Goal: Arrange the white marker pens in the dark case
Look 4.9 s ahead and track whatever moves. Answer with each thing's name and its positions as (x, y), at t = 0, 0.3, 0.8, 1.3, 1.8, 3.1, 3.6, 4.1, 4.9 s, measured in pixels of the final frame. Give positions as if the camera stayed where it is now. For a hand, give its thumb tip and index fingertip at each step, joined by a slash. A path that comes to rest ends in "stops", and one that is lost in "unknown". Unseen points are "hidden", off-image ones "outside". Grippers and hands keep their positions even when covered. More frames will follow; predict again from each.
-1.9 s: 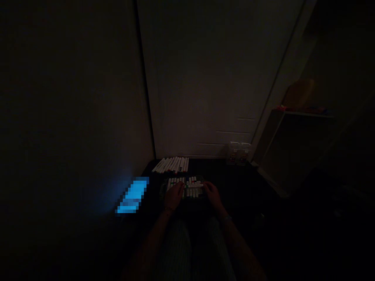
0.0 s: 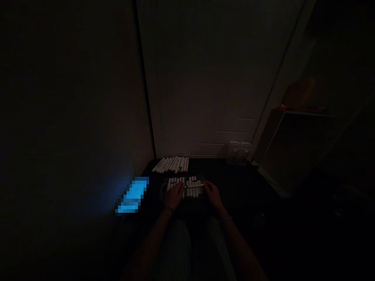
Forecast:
white marker pen: (194, 186) (194, 186) (194, 186) (194, 186) (194, 186) (195, 187) (194, 183) (201, 180) (202, 185)
left hand: (184, 186)/(185, 185) (184, 186)/(184, 185) (184, 186)/(185, 185) (184, 186)/(185, 184) (183, 186)/(185, 184) (185, 186)/(187, 185) (188, 189)/(189, 181) (193, 193)/(195, 185) (198, 202)/(199, 193)
right hand: (206, 184)/(202, 183) (205, 184)/(202, 183) (205, 184)/(202, 184) (205, 184)/(202, 183) (205, 185)/(202, 184) (200, 189)/(199, 186) (194, 186)/(193, 182) (201, 175)/(200, 177) (204, 177)/(202, 180)

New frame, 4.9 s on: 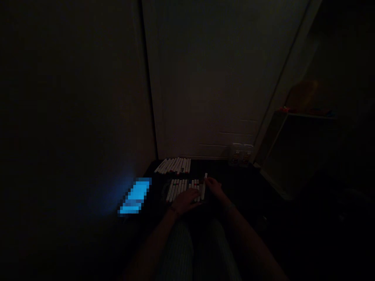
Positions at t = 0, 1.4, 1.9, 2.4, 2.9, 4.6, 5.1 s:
left hand: (200, 204)/(201, 195) (200, 202)/(203, 196) (200, 202)/(204, 197) (200, 203)/(205, 197) (201, 202)/(205, 196) (194, 188)/(195, 182) unknown

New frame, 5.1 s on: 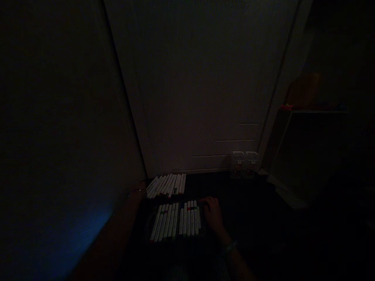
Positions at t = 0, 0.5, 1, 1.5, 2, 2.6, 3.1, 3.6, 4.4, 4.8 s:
white marker pen: hidden hidden hidden hidden hidden (156, 184) (155, 182) (156, 181) (195, 199) (197, 216)
right hand: (208, 207)/(201, 203) (207, 206)/(201, 203) (207, 205)/(201, 203) (207, 204)/(201, 203) (207, 204)/(201, 203) (207, 205)/(201, 203) (207, 205)/(201, 203) (207, 204)/(201, 203) (210, 203)/(206, 196) (208, 206)/(204, 210)

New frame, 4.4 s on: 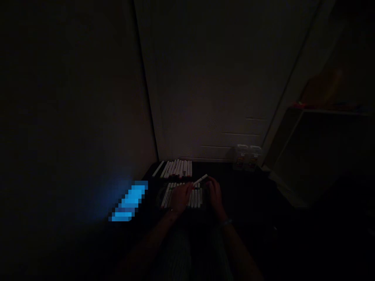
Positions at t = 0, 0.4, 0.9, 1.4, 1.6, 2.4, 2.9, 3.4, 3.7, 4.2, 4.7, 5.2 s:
white marker pen: (199, 181) (199, 194) (198, 191) (197, 190) (196, 191) (199, 190) (221, 181) (194, 196) (194, 195) (192, 193) (194, 193) (198, 190)
left hand: (192, 186)/(193, 187) (191, 196)/(192, 195) (189, 193)/(190, 191) (188, 194)/(189, 190) (186, 193)/(188, 190) (192, 198)/(193, 194) (192, 197)/(192, 196) (189, 195)/(192, 192) (186, 193)/(189, 193) (182, 191)/(184, 191) (185, 191)/(187, 190) (191, 191)/(191, 191)
right hand: (211, 185)/(209, 179) (209, 187)/(206, 190) (209, 188)/(206, 187) (209, 188)/(206, 190) (209, 189)/(205, 191) (207, 189)/(204, 185) (219, 188)/(216, 182) (196, 199)/(194, 197) (204, 191)/(202, 192) (206, 190)/(203, 192) (204, 191)/(203, 192) (205, 187)/(204, 188)

